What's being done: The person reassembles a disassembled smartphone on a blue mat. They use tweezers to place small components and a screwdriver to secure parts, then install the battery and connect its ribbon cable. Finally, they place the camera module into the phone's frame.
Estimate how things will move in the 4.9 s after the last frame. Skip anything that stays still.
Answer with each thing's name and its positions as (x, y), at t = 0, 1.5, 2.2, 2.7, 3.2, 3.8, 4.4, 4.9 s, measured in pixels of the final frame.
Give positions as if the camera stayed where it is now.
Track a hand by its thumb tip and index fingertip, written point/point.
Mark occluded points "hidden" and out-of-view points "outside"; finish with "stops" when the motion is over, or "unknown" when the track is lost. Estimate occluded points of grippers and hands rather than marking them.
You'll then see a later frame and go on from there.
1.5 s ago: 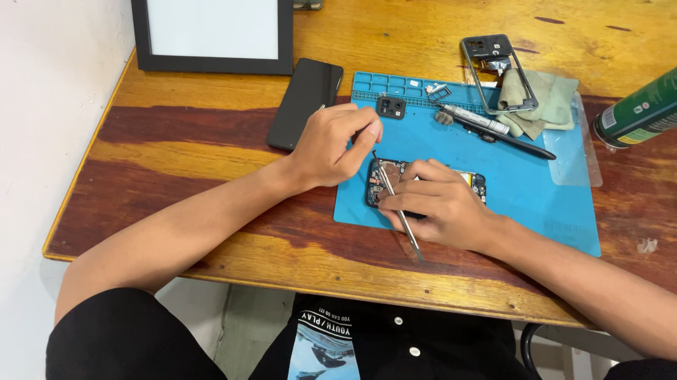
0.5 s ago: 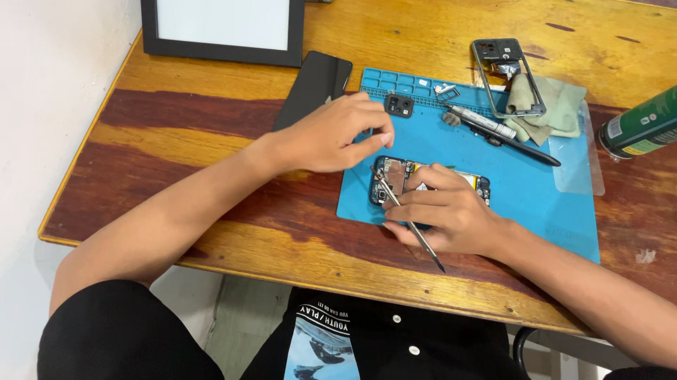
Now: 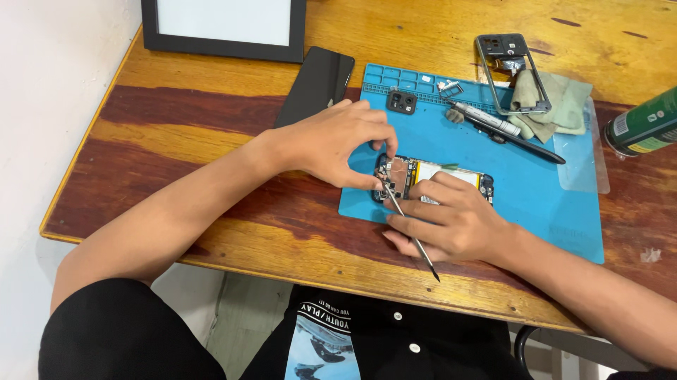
slim metal pry tool: (410, 230) (406, 211) (452, 153) (482, 116) stops
left hand: (376, 190)/(384, 160) (371, 195)/(386, 158) (389, 218)/(407, 166) (391, 231)/(389, 195) (395, 228)/(397, 192) (398, 221)/(406, 178) (400, 214)/(406, 165) (400, 213)/(403, 169)
right hand: (390, 235)/(392, 219) (391, 241)/(390, 216) (463, 111)/(472, 111) (455, 119)/(464, 114) stops

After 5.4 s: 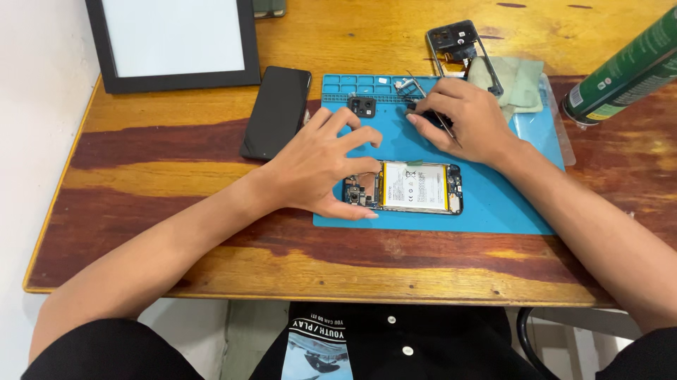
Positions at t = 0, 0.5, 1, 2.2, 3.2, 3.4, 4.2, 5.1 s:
left hand: (374, 218)/(369, 169) (366, 226)/(365, 175) (370, 225)/(368, 175) (372, 236)/(353, 200) (376, 221)/(374, 178) (375, 222)/(370, 183) (378, 228)/(371, 187) (371, 156)/(377, 131)

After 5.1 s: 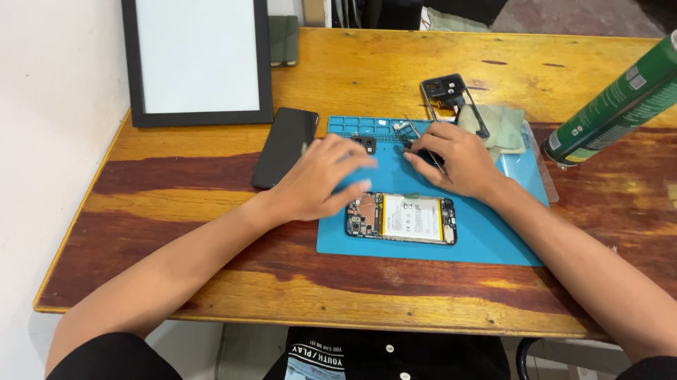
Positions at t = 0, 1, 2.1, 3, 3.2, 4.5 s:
square camera module cover: (365, 145) (364, 162) (359, 176) (349, 147) (351, 142) (360, 148)
left hand: (370, 188)/(375, 165) (365, 176)/(368, 156) (360, 192)/(384, 158) (349, 150)/(346, 131) (353, 157)/(343, 115) (356, 161)/(356, 120)

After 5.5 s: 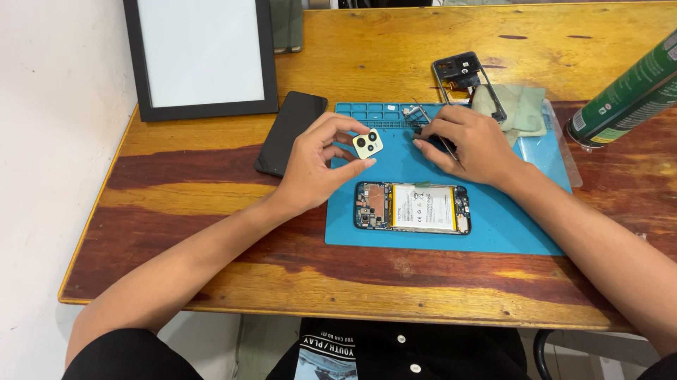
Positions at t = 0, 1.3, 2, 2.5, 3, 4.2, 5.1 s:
square camera module cover: (367, 144) (381, 164) (371, 155) (381, 172) (382, 173) (369, 212) (371, 209)
slim metal pry tool: (439, 136) (438, 137) (427, 177) (438, 169) (411, 173) (438, 158) (524, 142)
left hand: (371, 162)/(370, 131) (370, 175)/(379, 137) (378, 177)/(371, 150) (384, 199)/(382, 170) (382, 197)/(378, 158) (376, 238)/(368, 197) (370, 224)/(370, 195)
right hand: (419, 145)/(425, 137) (419, 146)/(423, 139) (393, 168)/(388, 172) (403, 159)/(400, 166) (387, 192)/(390, 175) (420, 177)/(418, 161) (480, 148)/(490, 138)

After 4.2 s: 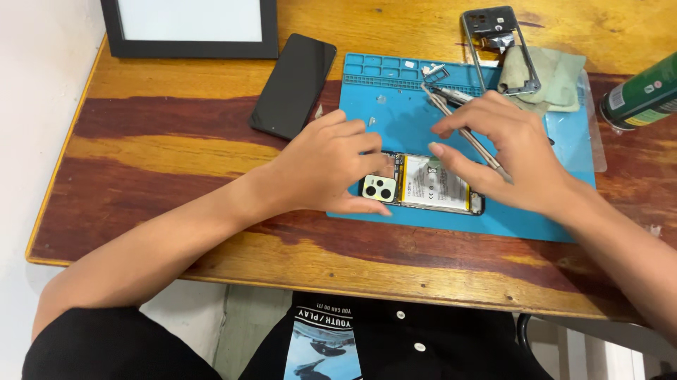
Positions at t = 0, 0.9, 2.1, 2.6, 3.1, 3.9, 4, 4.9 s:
square camera module cover: (379, 188) (380, 184) (347, 140) hidden hidden hidden hidden hidden
slim metal pry tool: (465, 133) (562, 121) (496, 162) stops
left hand: (384, 217)/(379, 171) (379, 201)/(381, 169) (356, 148)/(340, 131) (368, 221)/(368, 142) (368, 207)/(366, 143) stops
right hand: (442, 153)/(440, 135) (510, 124)/(522, 113) (496, 229)/(466, 167) (495, 224)/(471, 184) (481, 227)/(476, 188) (484, 209)/(477, 179) (484, 210)/(477, 176) (469, 210)/(468, 158)

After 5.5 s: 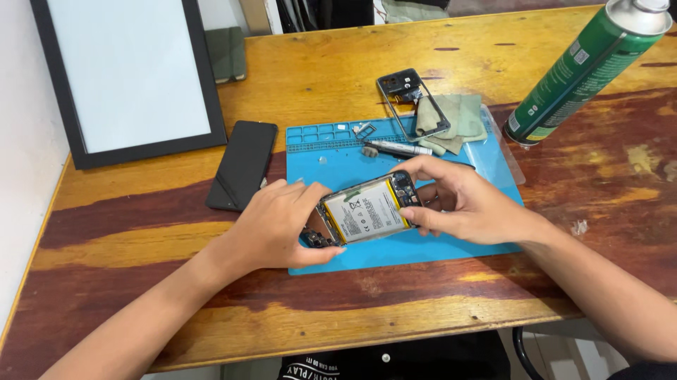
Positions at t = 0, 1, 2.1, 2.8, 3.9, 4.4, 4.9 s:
right hand: (406, 214)/(391, 181) (412, 205)/(389, 178) (404, 194)/(391, 172) (403, 185)/(389, 171) stops

